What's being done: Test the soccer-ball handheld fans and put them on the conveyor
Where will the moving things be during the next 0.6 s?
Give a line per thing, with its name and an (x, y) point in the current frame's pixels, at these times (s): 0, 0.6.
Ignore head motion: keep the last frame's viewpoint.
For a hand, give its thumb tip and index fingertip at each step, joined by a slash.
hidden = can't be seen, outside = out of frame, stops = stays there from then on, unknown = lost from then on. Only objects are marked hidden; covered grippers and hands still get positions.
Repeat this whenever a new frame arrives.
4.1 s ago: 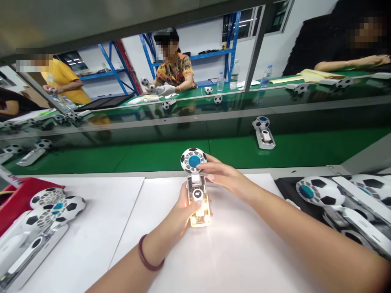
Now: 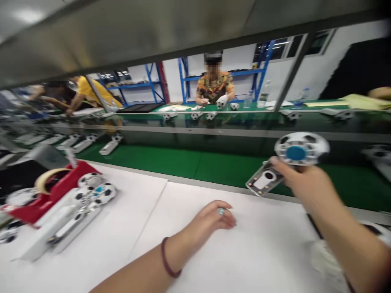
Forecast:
left hand: (227, 211)/(232, 209) (225, 206)/(231, 202)

